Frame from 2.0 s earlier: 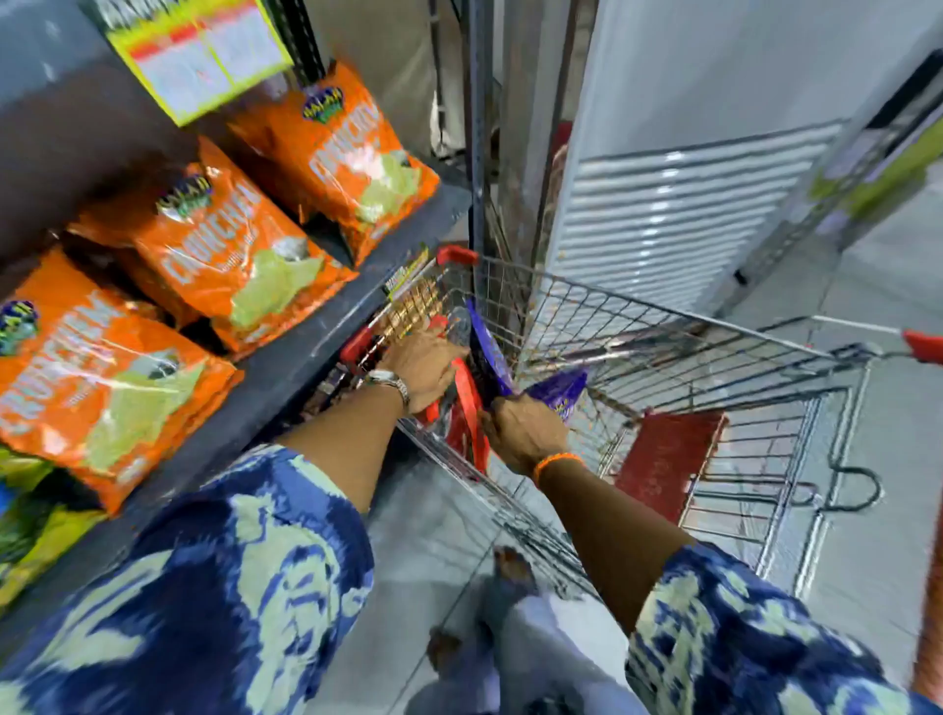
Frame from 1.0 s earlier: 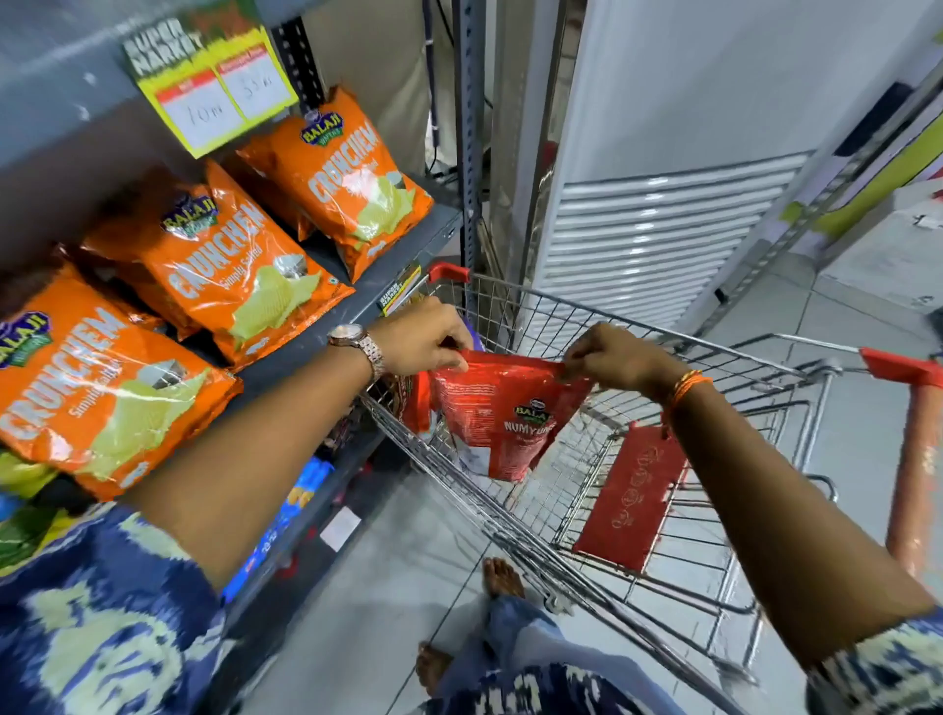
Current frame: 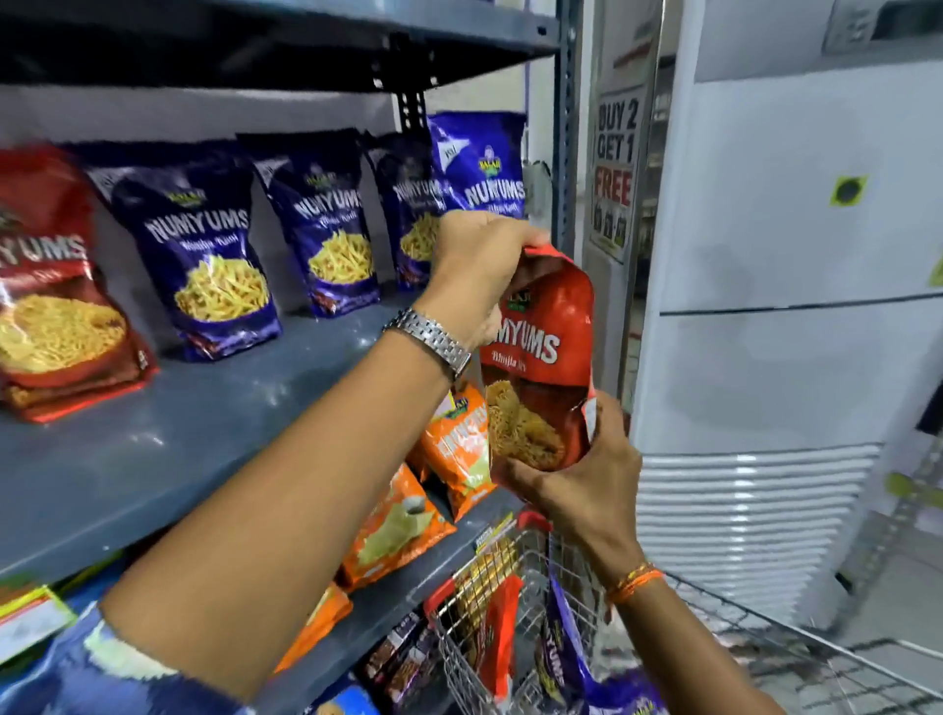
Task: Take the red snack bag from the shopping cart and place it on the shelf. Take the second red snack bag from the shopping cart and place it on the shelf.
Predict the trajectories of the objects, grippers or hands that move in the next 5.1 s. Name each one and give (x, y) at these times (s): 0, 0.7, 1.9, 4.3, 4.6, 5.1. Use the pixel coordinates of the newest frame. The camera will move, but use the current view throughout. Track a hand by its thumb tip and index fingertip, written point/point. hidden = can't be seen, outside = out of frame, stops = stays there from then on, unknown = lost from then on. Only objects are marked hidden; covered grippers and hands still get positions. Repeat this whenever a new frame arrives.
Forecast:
red Numyums snack bag: (536, 366) (393, 254) outside hidden hidden hidden
red Numyums snack bag: (500, 637) hidden hidden (498, 658) (529, 637) (555, 582)
left hand: (538, 243)/(536, 242) (307, 161)/(306, 175) outside (510, 589)/(506, 590) (519, 562)/(519, 566) (518, 496)/(516, 503)
right hand: (501, 463)/(570, 388) (429, 412)/(436, 343) outside outside/(513, 682) (498, 708)/(520, 682) (533, 673)/(551, 631)

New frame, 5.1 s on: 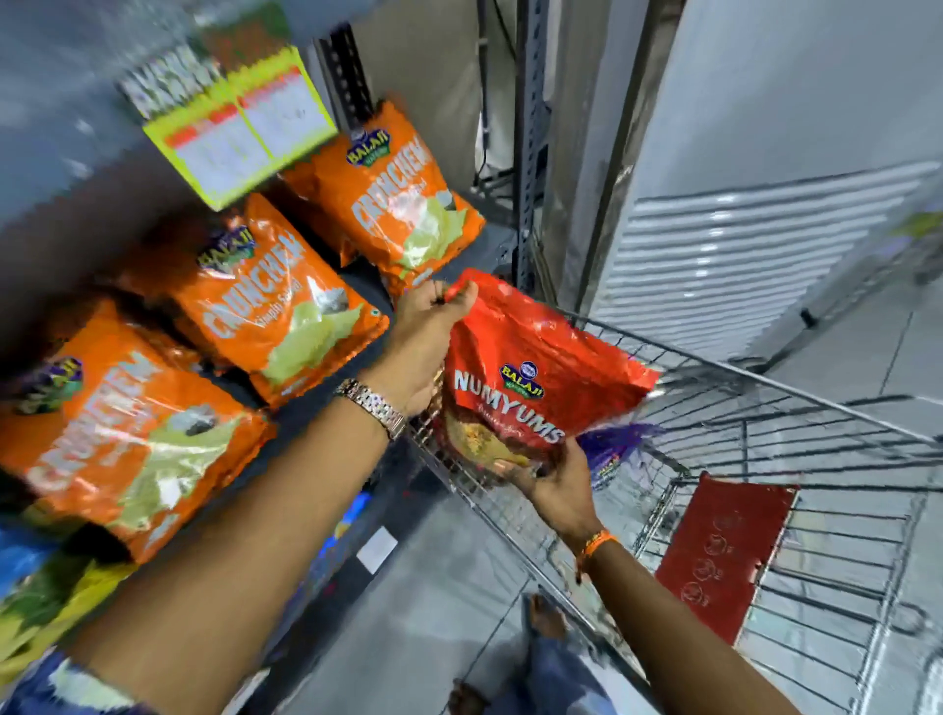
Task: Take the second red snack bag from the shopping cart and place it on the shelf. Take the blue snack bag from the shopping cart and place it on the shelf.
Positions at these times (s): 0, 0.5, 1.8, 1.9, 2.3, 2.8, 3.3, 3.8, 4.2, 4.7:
red Numyums snack bag: (528, 383) (529, 244) hidden hidden hidden hidden hidden hidden hidden hidden
blue Numyums snack bag: (611, 450) (611, 450) (611, 450) (611, 450) (611, 450) (611, 450) (611, 450) (595, 458) (581, 465) (629, 412)
left hand: (474, 283)/(472, 295) outside unknown
right hand: (501, 469)/(522, 428) (536, 383)/(539, 313) outside outside outside outside (590, 305)/(604, 239) (634, 466)/(624, 429) (616, 447)/(612, 446) (676, 344)/(687, 353)

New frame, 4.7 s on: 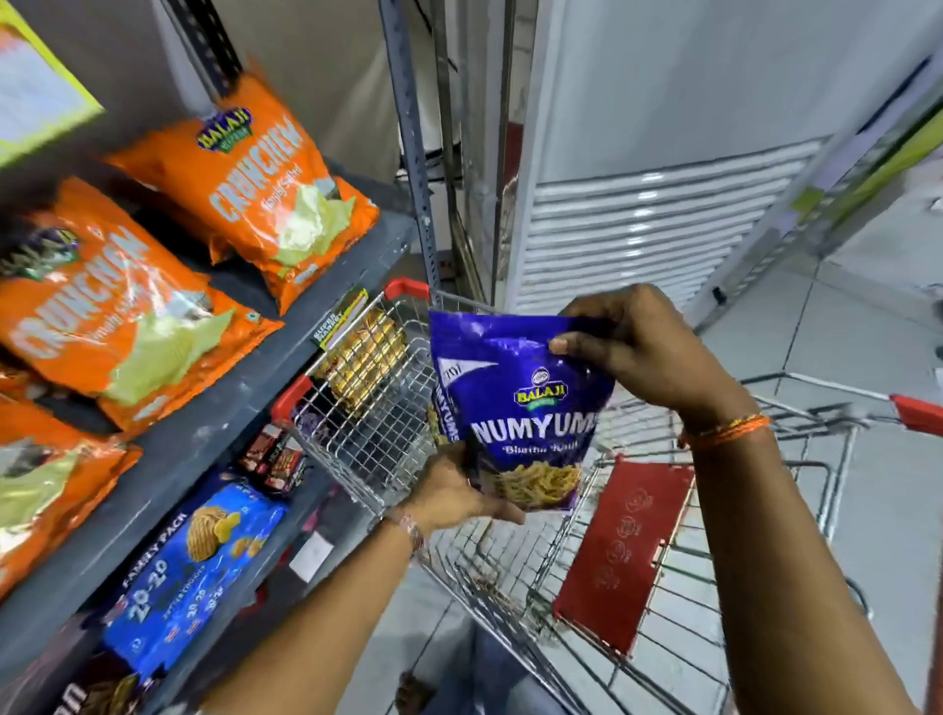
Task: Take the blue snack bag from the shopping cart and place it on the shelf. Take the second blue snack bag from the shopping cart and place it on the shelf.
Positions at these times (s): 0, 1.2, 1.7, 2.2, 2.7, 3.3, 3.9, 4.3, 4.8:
blue Numyums snack bag: (441, 413) (441, 413) (441, 413) (441, 413) (441, 413) (441, 413) (441, 413) (458, 411) (470, 400)

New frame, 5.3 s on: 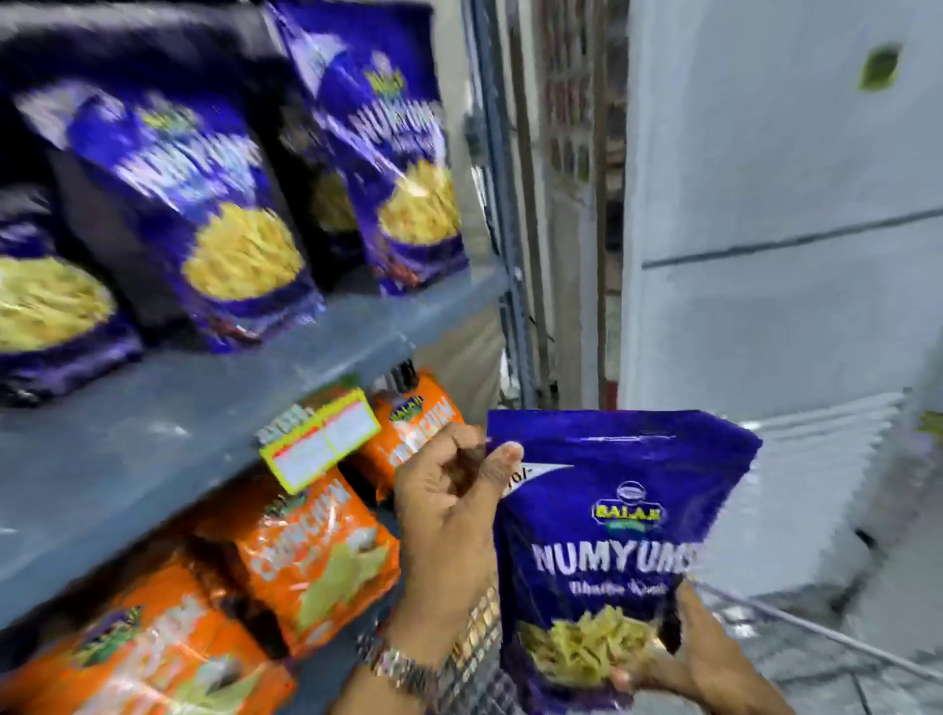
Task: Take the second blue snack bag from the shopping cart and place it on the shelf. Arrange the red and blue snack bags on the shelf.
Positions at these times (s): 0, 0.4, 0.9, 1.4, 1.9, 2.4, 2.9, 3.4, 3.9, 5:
blue Numyums snack bag: (206, 214) (206, 214) (206, 214) (206, 214) (202, 201) (215, 205) (228, 208) (225, 204) (213, 203) (213, 203)
blue Numyums snack bag: (607, 557) (290, 303) outside outside outside outside outside outside outside outside
left hand: (508, 443)/(498, 457) outside outside outside (43, 423)/outside (71, 415)/outside (48, 431)/outside (25, 455)/outside unknown
right hand: (606, 691)/(606, 582) (372, 519)/(378, 408) (135, 363)/(102, 322) (111, 381)/(102, 349) (205, 292)/(307, 229) (193, 321)/(295, 236) (219, 343)/(303, 241) (215, 334)/(319, 237) outside outside

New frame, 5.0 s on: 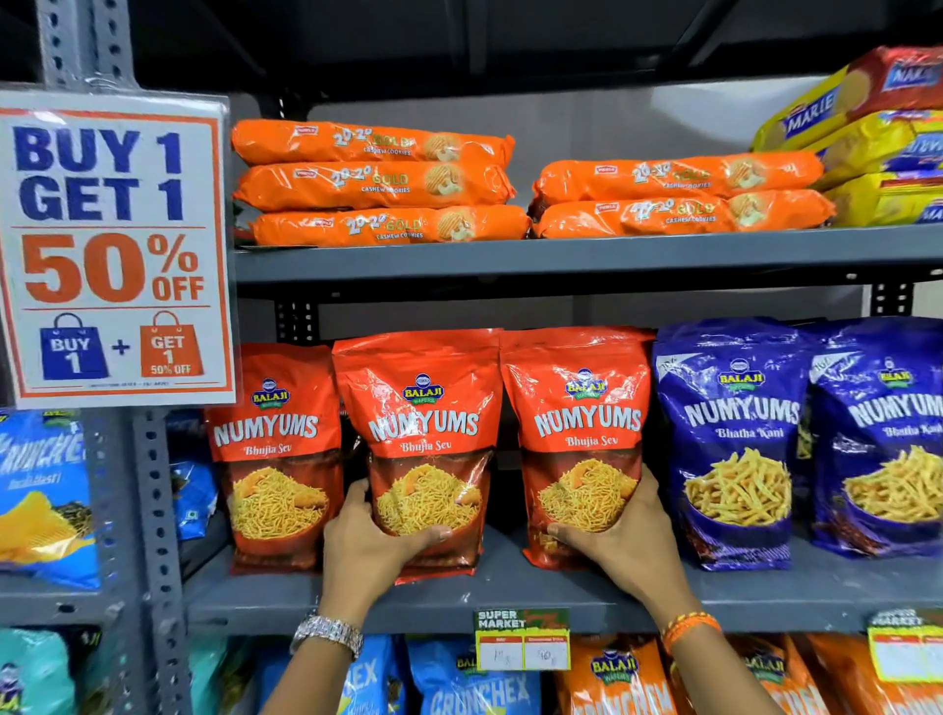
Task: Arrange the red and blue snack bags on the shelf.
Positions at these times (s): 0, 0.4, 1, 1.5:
left hand: (451, 529)/(384, 486) (433, 531)/(361, 492) (349, 543)/(212, 510) (340, 555)/(212, 517)

